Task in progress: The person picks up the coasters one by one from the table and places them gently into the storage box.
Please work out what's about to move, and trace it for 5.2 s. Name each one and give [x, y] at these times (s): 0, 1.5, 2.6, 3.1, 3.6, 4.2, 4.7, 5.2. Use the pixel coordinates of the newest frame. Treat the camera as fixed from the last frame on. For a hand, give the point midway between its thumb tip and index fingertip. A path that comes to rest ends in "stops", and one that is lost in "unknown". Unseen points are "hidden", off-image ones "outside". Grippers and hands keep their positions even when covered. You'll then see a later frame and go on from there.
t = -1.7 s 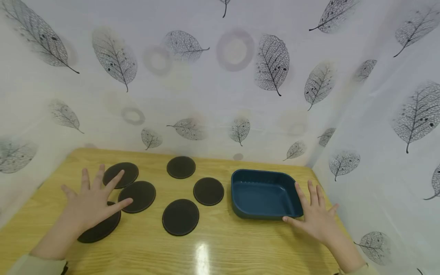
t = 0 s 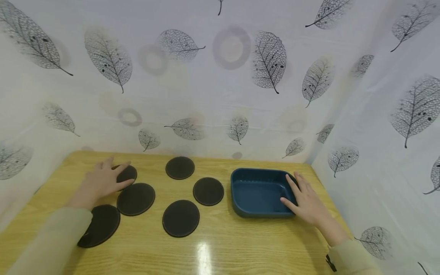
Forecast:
round black coaster: [120, 176] [122, 173] [169, 167] [199, 175] [228, 182] [249, 189] [253, 193] [248, 198]
left hand: [131, 171] [135, 171] [180, 169] [211, 177] [240, 186] [261, 193] [265, 197] [262, 194]

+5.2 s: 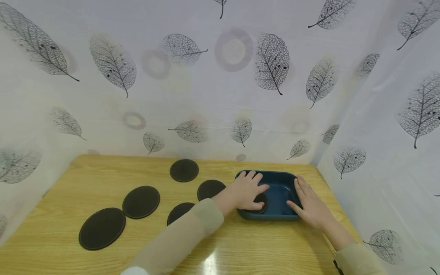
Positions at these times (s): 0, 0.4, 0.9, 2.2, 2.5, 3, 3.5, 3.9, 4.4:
left hand: [267, 196] [255, 191] [229, 179] [196, 172] [196, 172] [196, 173] [196, 173] [195, 174] [201, 173]

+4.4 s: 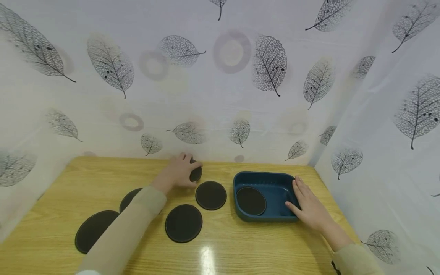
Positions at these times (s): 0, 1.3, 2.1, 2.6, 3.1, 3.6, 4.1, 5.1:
round black coaster: [189, 171] [249, 186] [262, 195] [257, 202] stops
left hand: [199, 174] [259, 192] [274, 202] [268, 198] [253, 194] [235, 190] [224, 195] [222, 200]

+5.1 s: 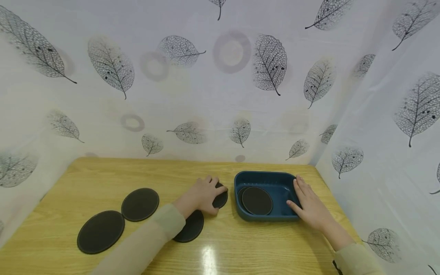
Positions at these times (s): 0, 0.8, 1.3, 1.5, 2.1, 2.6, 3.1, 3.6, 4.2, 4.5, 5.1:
round black coaster: [212, 196] [213, 195] [213, 191] [216, 186] [234, 182] [251, 186] [259, 191] [260, 195] [255, 199] stops
left hand: [223, 199] [223, 200] [222, 195] [225, 191] [243, 189] [260, 194] [270, 198] [271, 200] [265, 200] [259, 198] [239, 199]

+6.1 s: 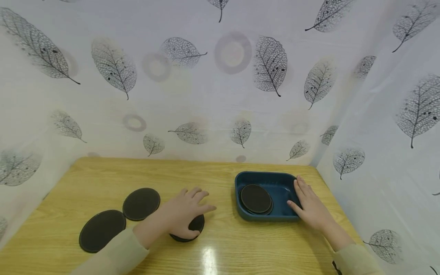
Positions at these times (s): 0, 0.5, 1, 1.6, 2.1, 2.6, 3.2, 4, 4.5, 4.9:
round black coaster: [186, 223] [186, 223] [187, 223] [190, 219] [200, 210] [217, 202] [240, 194] [257, 196] [261, 199] [260, 201]
left hand: [208, 220] [201, 229] [200, 229] [203, 226] [212, 218] [229, 209] [251, 202] [271, 201] [274, 203] [271, 201]

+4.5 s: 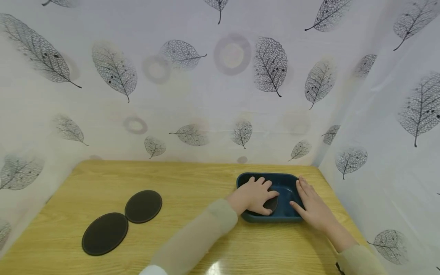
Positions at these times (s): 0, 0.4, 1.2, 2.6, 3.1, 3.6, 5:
round black coaster: [144, 206] [144, 206] [144, 206] [144, 206] [144, 206] [144, 206] [153, 200]
left hand: [276, 204] [273, 202] [253, 199] [179, 197] [162, 201] [160, 208] [167, 202]

